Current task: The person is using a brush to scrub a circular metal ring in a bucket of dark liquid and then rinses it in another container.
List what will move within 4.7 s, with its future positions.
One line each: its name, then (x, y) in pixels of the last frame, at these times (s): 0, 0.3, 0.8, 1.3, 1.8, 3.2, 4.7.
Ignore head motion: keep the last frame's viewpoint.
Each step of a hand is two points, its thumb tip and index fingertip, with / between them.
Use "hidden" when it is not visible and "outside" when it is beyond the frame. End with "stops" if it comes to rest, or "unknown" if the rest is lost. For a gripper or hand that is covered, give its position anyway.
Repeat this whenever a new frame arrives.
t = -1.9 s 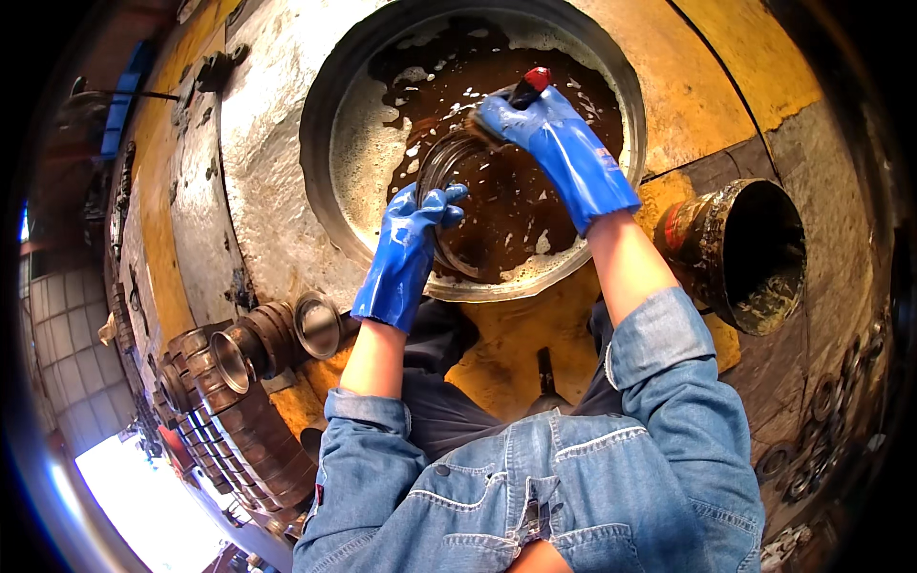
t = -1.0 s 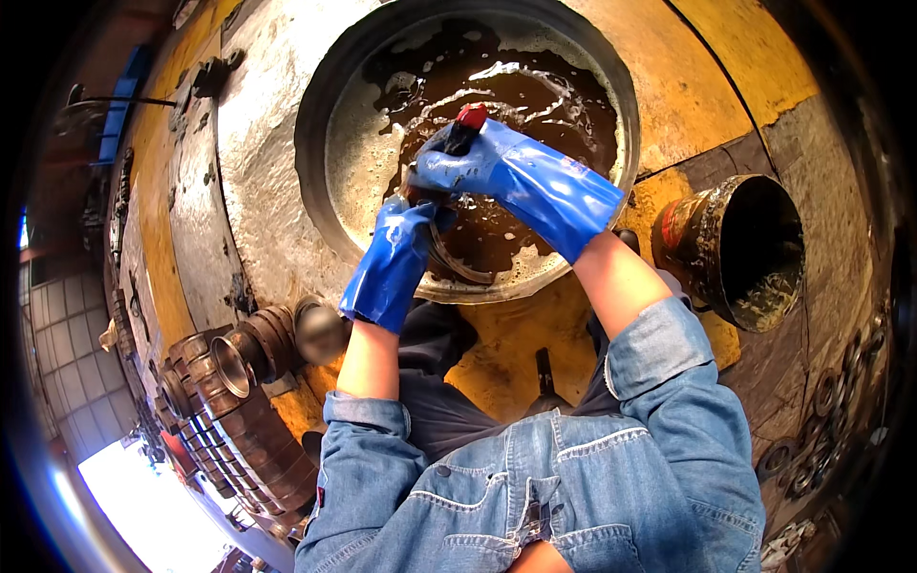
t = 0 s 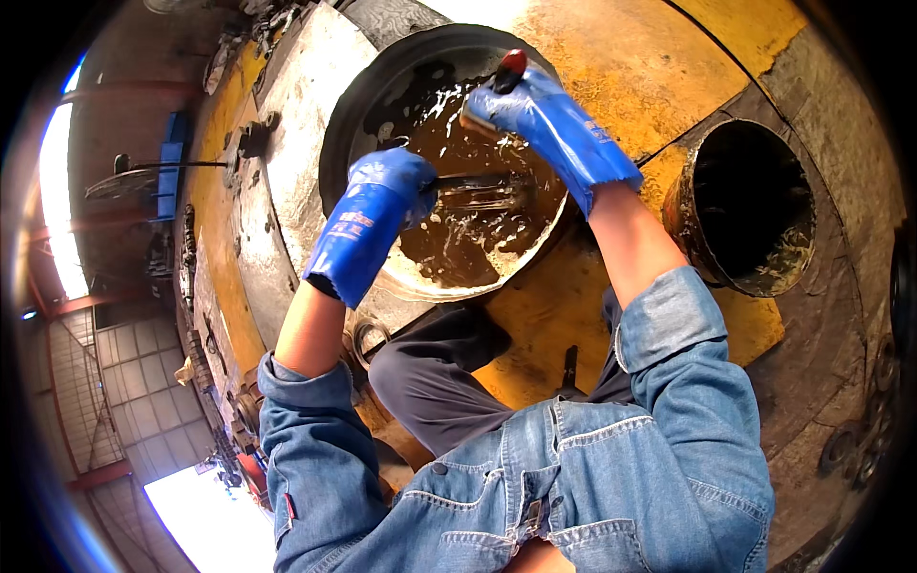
bunch of thin metal rings: (476, 193) (473, 213) (449, 231) (442, 234) (459, 226) (449, 227) (475, 204)
brush with red-tipped black handle: (496, 93) (461, 170) (467, 192) (440, 156) (444, 171) (436, 181) (524, 124)
left hand: (425, 204)/(423, 194) (430, 192)/(440, 167) (398, 216)/(429, 209) (428, 229)/(436, 217) (397, 206)/(443, 205) (379, 216)/(431, 202) (450, 215)/(476, 206)
right hand: (481, 105)/(493, 106) (456, 199)/(467, 197) (463, 212)/(479, 203) (429, 172)/(446, 176) (419, 188)/(435, 184) (417, 196)/(426, 192) (506, 131)/(525, 129)

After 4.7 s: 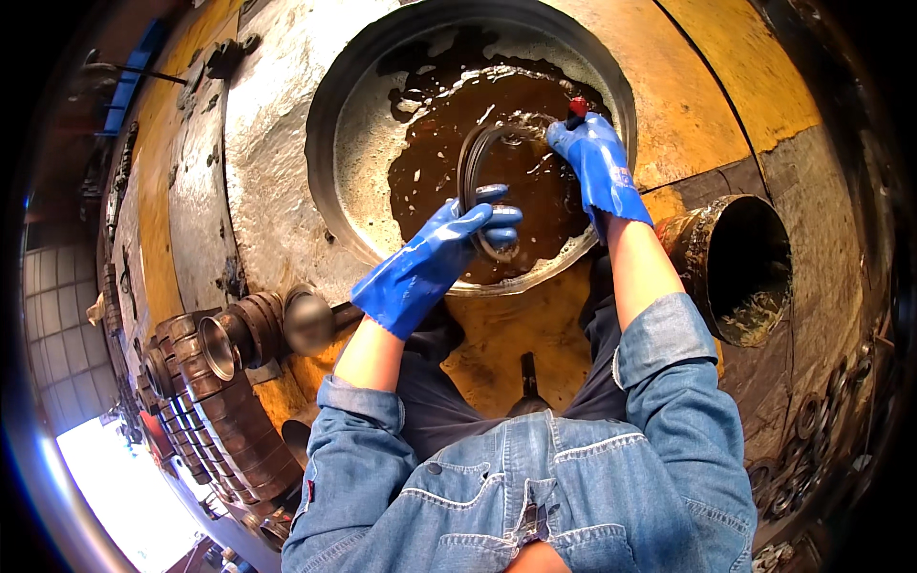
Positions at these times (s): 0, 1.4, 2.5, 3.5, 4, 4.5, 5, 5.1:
bunch of thin metal rings: (502, 191) (460, 214) (453, 221) (446, 213) (448, 219) (448, 221) (464, 205) (473, 204)
brush with red-tipped black handle: (567, 125) (520, 143) (455, 149) (508, 128) (452, 154) (438, 161) (534, 138) (548, 123)
left hand: (475, 196)/(496, 193) (437, 193)/(446, 193) (437, 195)/(444, 193) (427, 193)/(432, 195) (432, 198)/(435, 190) (434, 196)/(438, 181) (456, 191)/(465, 188) (464, 186)/(479, 184)
right hand: (549, 126)/(563, 129) (508, 149)/(532, 151) (448, 155)/(465, 166) (496, 141)/(507, 144) (437, 167)/(440, 175) (424, 164)/(444, 174) (524, 150)/(539, 150) (532, 127)/(547, 136)

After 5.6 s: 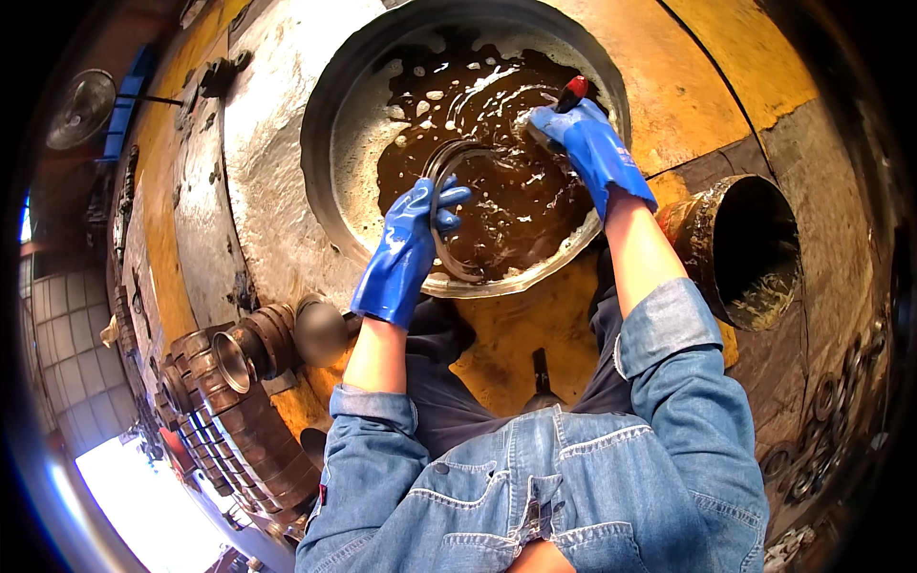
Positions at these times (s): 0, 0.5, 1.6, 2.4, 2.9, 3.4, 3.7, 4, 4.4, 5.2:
bunch of thin metal rings: (470, 209) (461, 211) (460, 214) (455, 213) (458, 213) (452, 213) (463, 208) (457, 209) (459, 213) (461, 204)
brush with red-tipped black handle: (553, 112) (498, 120) (465, 138) (474, 139) (450, 167) (459, 153) (494, 135) (507, 137) (456, 141) (514, 131)
left hand: (423, 179)/(450, 183) (426, 196)/(433, 198) (433, 193)/(441, 188) (429, 202)/(437, 197) (440, 203)/(446, 186) (431, 202)/(440, 192) (437, 201)/(443, 191) (433, 190)/(442, 186) (424, 185)/(438, 188) (428, 179)/(439, 183)
right hand: (544, 112)/(546, 130) (479, 122)/(486, 135) (436, 152)/(440, 167) (447, 156)/(450, 153) (441, 168)/(438, 165) (447, 164)/(445, 164) (476, 143)/(483, 142) (511, 142)/(519, 144) (450, 144)/(456, 146) (510, 138)/(530, 141)

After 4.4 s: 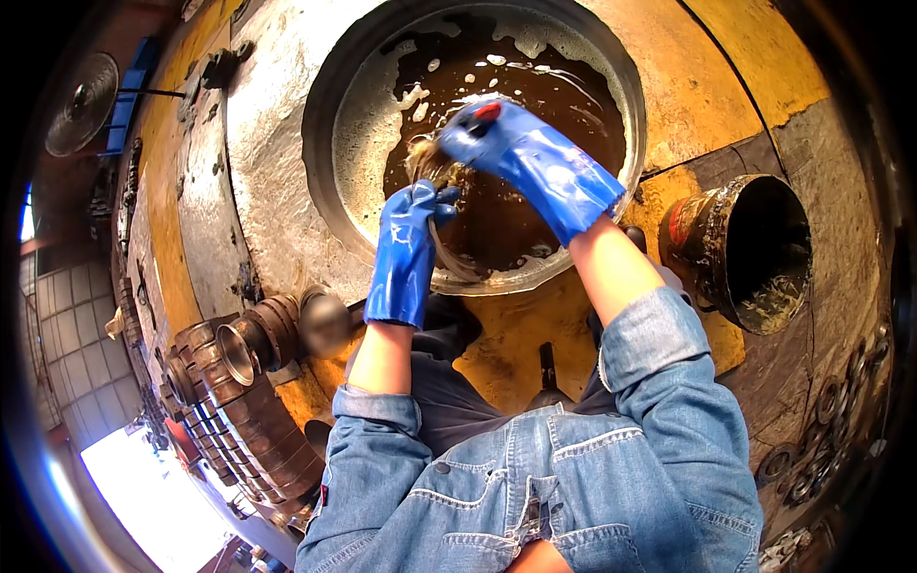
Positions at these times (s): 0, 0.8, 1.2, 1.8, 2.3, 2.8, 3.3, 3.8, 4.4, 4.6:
bunch of thin metal rings: (461, 209) (464, 199) (463, 207) (478, 199) (472, 204) (460, 209) (463, 206) (459, 209) (479, 199) (465, 202)
brush with red-tipped black handle: (458, 135) (518, 124) (456, 133) (546, 104) (557, 106) (497, 120) (499, 115) (452, 138) (507, 110) (530, 121)
left hand: (425, 180)/(440, 183) (429, 174)/(441, 178) (432, 176)/(438, 174) (475, 179)/(495, 181) (439, 175)/(458, 184) (428, 193)/(437, 189) (435, 192)/(440, 184) (429, 183)/(430, 172) (450, 182)/(454, 172) (435, 185)/(439, 178)
right hand: (452, 139)/(458, 140) (513, 132)/(534, 134) (439, 145)/(448, 138) (534, 101)/(544, 110) (543, 100)/(535, 118) (481, 122)/(497, 135) (485, 119)/(489, 134) (430, 161)/(430, 159) (492, 110)/(493, 125) (514, 124)/(526, 130)

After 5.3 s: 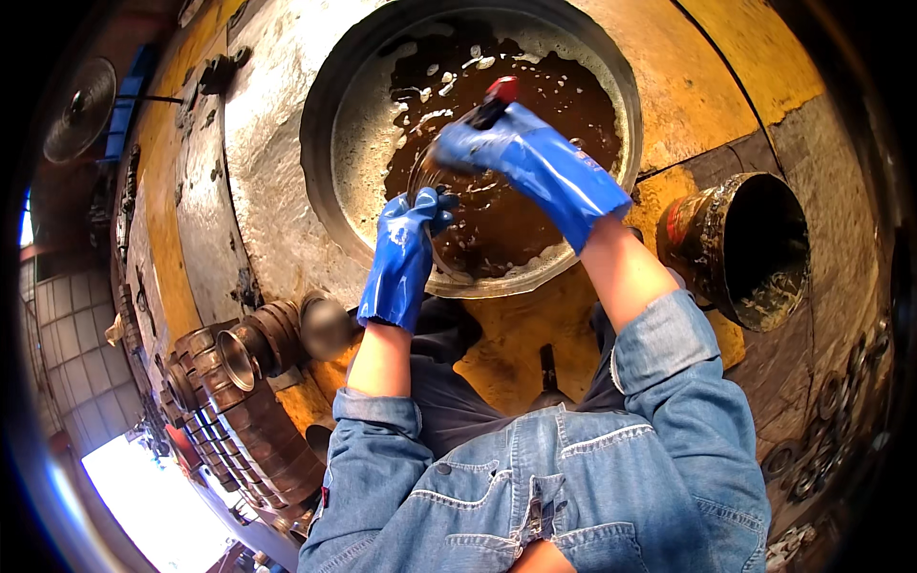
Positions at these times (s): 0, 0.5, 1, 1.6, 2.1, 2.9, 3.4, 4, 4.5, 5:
bunch of thin metal rings: (461, 209) (471, 202) (502, 152) (465, 211) (469, 208) (475, 199) (465, 202) (475, 195) (468, 201) (466, 201)
brush with red-tipped black handle: (473, 126) (533, 124) (591, 98) (459, 144) (485, 122) (488, 135) (497, 117) (540, 123) (507, 104) (530, 114)
left hand: (429, 187)/(442, 189) (445, 183)/(453, 183) (508, 188)/(519, 173) (437, 191)/(445, 188) (442, 188)/(452, 185) (452, 176)/(455, 182) (440, 185)/(445, 185) (451, 178)/(457, 180) (440, 171)/(453, 175) (422, 167)/(443, 176)
right hand: (458, 143)/(467, 148) (519, 138)/(533, 139) (570, 92)/(589, 98) (442, 159)/(454, 165) (459, 146)/(474, 160) (472, 142)/(485, 141) (476, 124)/(490, 130) (529, 128)/(549, 131) (483, 111)/(486, 116) (515, 121)/(531, 121)

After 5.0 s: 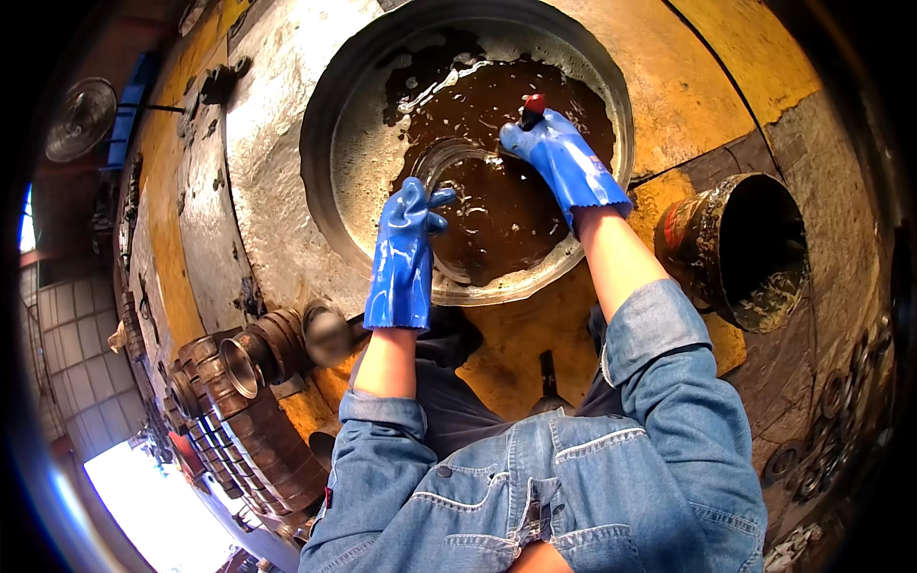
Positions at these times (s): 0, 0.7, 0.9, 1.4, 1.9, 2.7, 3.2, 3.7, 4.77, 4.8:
bunch of thin metal rings: (461, 211) (455, 207) (451, 216) (481, 197) (501, 154) (462, 210) (463, 210) (491, 164) (446, 228) (452, 226)
brush with red-tipped black handle: (523, 123) (505, 113) (437, 153) (550, 126) (589, 102) (500, 120) (510, 117) (575, 100) (436, 158) (439, 156)
left hand: (417, 179)/(438, 187) (419, 187)/(428, 188) (415, 188)/(425, 184) (449, 179)/(461, 178) (490, 184)/(501, 175) (430, 194)/(439, 193) (438, 196)/(447, 194) (493, 176)/(504, 162) (428, 199)/(438, 190) (426, 200)/(435, 191)
right hand: (507, 131)/(524, 131) (497, 113)/(498, 122) (422, 164)/(421, 165) (528, 137)/(544, 137) (573, 96)/(580, 108) (493, 125)/(501, 134) (490, 118)/(493, 138) (559, 98)/(569, 112) (435, 168)/(447, 169) (416, 169)/(430, 175)

